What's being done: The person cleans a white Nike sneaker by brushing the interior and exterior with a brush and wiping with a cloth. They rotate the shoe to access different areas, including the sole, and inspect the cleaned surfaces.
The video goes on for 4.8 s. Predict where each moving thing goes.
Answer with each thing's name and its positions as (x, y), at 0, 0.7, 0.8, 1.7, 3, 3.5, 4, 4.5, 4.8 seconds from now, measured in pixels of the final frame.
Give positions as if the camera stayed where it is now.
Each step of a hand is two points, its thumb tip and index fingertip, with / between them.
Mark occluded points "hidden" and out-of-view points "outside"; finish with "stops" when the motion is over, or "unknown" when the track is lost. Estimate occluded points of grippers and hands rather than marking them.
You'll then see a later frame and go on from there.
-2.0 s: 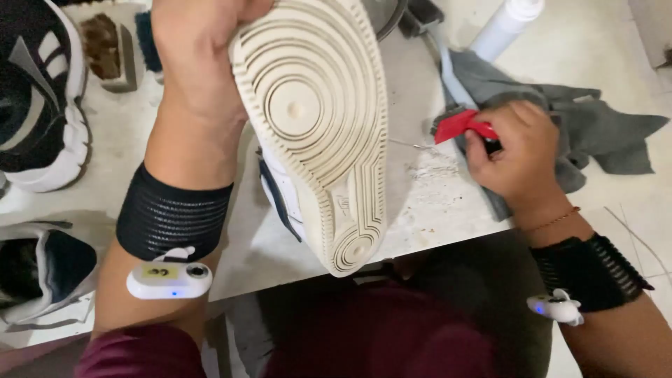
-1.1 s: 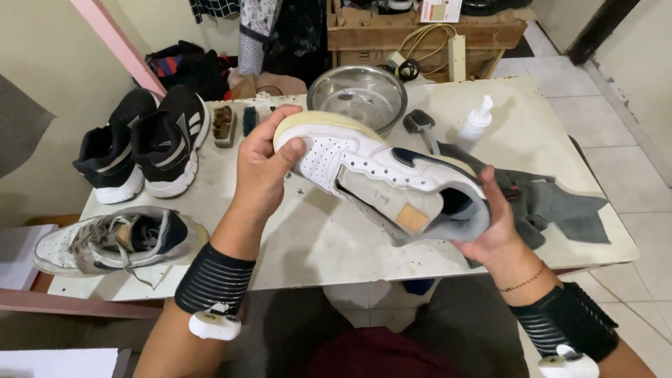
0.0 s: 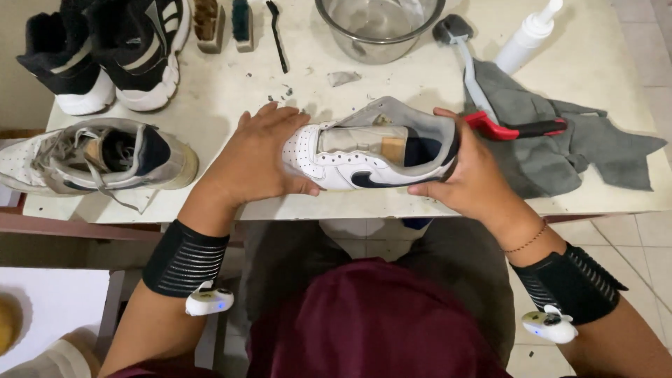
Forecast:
white Nike sneaker without laces: (373, 150) (375, 114) (372, 111) (363, 134) (358, 159) (357, 161) (357, 154) (343, 162) (342, 159)
red and black brush: (512, 129) (512, 129) (512, 129) (512, 129) (512, 129) (493, 123) (437, 86) (347, 84) (331, 75)
left hand: (319, 197)/(306, 120) (331, 121)/(311, 131) (331, 115)/(301, 131) (323, 167)/(317, 114) (296, 137)/(298, 131) (369, 138)/(381, 122) (358, 112)/(332, 125) (351, 119)/(344, 136) (352, 114)/(339, 134)
right hand: (404, 194)/(436, 109) (425, 114)/(453, 71) (425, 111)/(450, 70) (391, 152)/(417, 85) (409, 197)/(432, 115) (491, 130)/(507, 103) (449, 105)/(449, 84) (416, 104)/(379, 98) (418, 101)/(380, 95)

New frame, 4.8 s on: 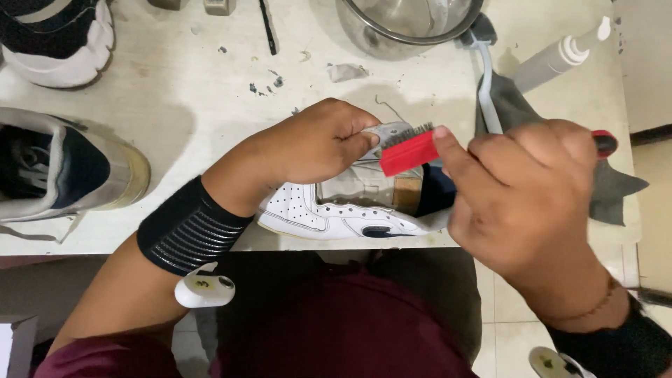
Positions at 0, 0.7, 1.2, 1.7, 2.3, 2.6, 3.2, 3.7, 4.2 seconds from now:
white Nike sneaker without laces: (357, 194) (381, 193) (383, 195) (379, 193) (379, 195) (377, 195) (367, 197) (378, 194) (379, 196)
red and black brush: (430, 148) (594, 142) (590, 129) (573, 140) stops
pale blue long-handled brush: (486, 84) (486, 84) (486, 84) (492, 78) (572, 140) (550, 162) (438, 155) (541, 98) (470, 121)
left hand: (373, 139)/(355, 162) (381, 150)/(356, 164) (405, 128)/(352, 153) (386, 121)/(346, 147) (387, 121)/(336, 139) (383, 124)/(334, 144) (377, 117)/(338, 152) (382, 124)/(337, 147) (363, 140)/(348, 158)
right hand: (480, 153)/(432, 137) (588, 157)/(609, 127) (585, 131)/(601, 124) (492, 136)/(493, 117) (597, 167)/(571, 194) (567, 208)/(541, 222) (487, 156)/(477, 181) (583, 111)/(580, 146) (521, 122)/(511, 137)

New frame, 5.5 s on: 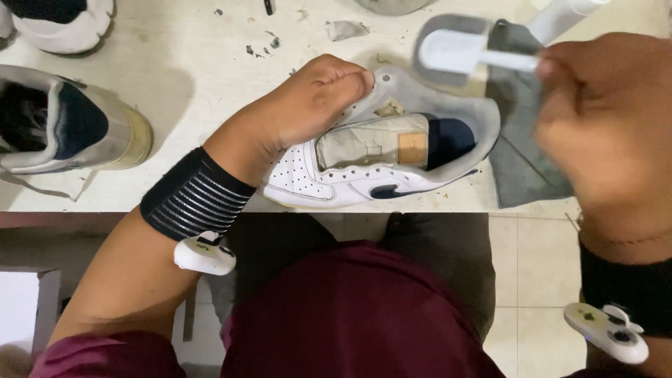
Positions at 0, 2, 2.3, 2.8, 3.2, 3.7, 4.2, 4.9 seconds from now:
white Nike sneaker without laces: (380, 145) (368, 155) (364, 157) (382, 152) (384, 148) (385, 185) (394, 171) (384, 152)
pale blue long-handled brush: (499, 58) (436, 113) (420, 108) (477, 74) (517, 50) (480, 146) (443, 57) (475, 66)
left hand: (374, 77)/(330, 100) (336, 118)/(368, 119) (330, 123)/(368, 120) (331, 121)/(367, 119) (329, 125)/(362, 108) (374, 220)/(345, 92) (366, 126)/(376, 77) (339, 86)/(320, 120)
right hand: (553, 66)/(539, 77) (478, 123)/(471, 118) (449, 143)/(501, 147) unknown

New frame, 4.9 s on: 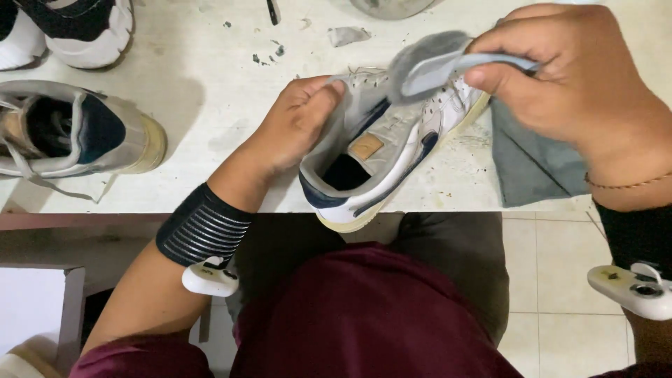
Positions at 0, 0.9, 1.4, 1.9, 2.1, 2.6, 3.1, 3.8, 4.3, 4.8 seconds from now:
white Nike sneaker without laces: (386, 147) (380, 166) (381, 161) (382, 158) (375, 155) (370, 155) (360, 146) (360, 155) (356, 155) (359, 147)
pale blue long-handled brush: (472, 61) (402, 105) (435, 83) (464, 75) (506, 45) (473, 83) (469, 82) (489, 84) stops
left hand: (342, 85)/(324, 118) (349, 96)/(332, 133) (343, 100)/(322, 133) (334, 97)/(302, 127) (323, 96)/(289, 117) (332, 86)/(294, 101) (344, 109)/(349, 105) (311, 147)/(370, 134) (312, 140)/(368, 129) (338, 233)/(328, 152)
right hand: (464, 61)/(475, 69) (467, 108)/(449, 115) (478, 77)/(461, 94) (508, 74)/(491, 87) (518, 53)/(508, 59) (485, 89)/(485, 82) (473, 94)/(474, 81) (437, 156)/(435, 111) (435, 163)/(444, 149) (611, 31)/outside

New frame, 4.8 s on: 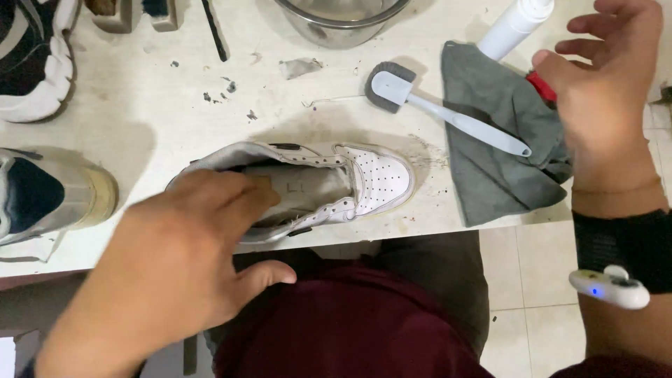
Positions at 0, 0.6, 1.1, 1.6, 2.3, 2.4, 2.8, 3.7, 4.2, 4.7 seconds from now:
white Nike sneaker without laces: (304, 189) (285, 179) (293, 187) (296, 195) (296, 183) (298, 178) (287, 179) (294, 182) (305, 179) (297, 184)
white pump bottle: (517, 25) (509, 32) (429, 220) (401, 252) (515, 32) (506, 7) outside (457, 14) (457, 14) hidden
small white cleaning wipe: (300, 68) (300, 68) (300, 68) (300, 68) (300, 68) (300, 68) (300, 68) (368, 111) (415, 184) (376, 236)
left hand: (290, 279)/(272, 198) (224, 211)/(246, 170) (287, 201)/(283, 191) (290, 201)/(275, 192) (290, 205)/(276, 179) (289, 201)/(277, 177) (292, 204)/(277, 184) (298, 201)/(282, 181) (299, 198)/(286, 175) (298, 200)/(280, 176)
right hand: (543, 53)/(599, 9) (533, 23)/(545, 21) (431, 245)/(418, 193) (395, 266)/(377, 233) (572, 44)/(571, 19) (572, 14)/(560, 8) outside (376, 116)/(367, 88) (426, 181)/(414, 162) (382, 238)/(381, 231)

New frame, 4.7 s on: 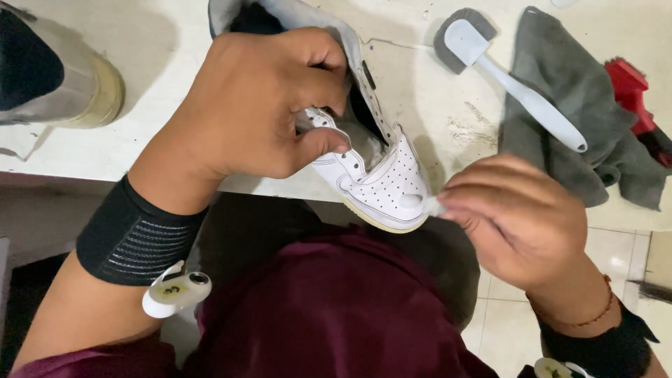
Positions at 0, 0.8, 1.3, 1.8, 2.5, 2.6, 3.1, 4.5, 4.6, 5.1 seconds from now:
white Nike sneaker without laces: (352, 131) (353, 148) (355, 150) (357, 145) (368, 146) (367, 145) (367, 141) (365, 146) stops
small white cleaning wipe: (435, 207) hidden hidden hidden (414, 198) hidden hidden hidden hidden hidden
left hand: (348, 149)/(335, 117) (347, 154)/(333, 119) (348, 150)/(334, 120) (341, 140)/(329, 123) (351, 139)/(335, 123) (350, 138)/(336, 125) (345, 143)/(326, 126) (346, 144)/(323, 126) (347, 144)/(328, 124) (346, 144)/(332, 123)
right hand: (442, 210)/(439, 202) (409, 192)/(396, 201) (401, 190)/(388, 201) (370, 204)/(366, 206) (429, 203)/(411, 215) (386, 207)/(388, 217) (428, 173)/(411, 185) (406, 195)/(395, 208) (415, 194)/(392, 203) (403, 200)/(371, 198)

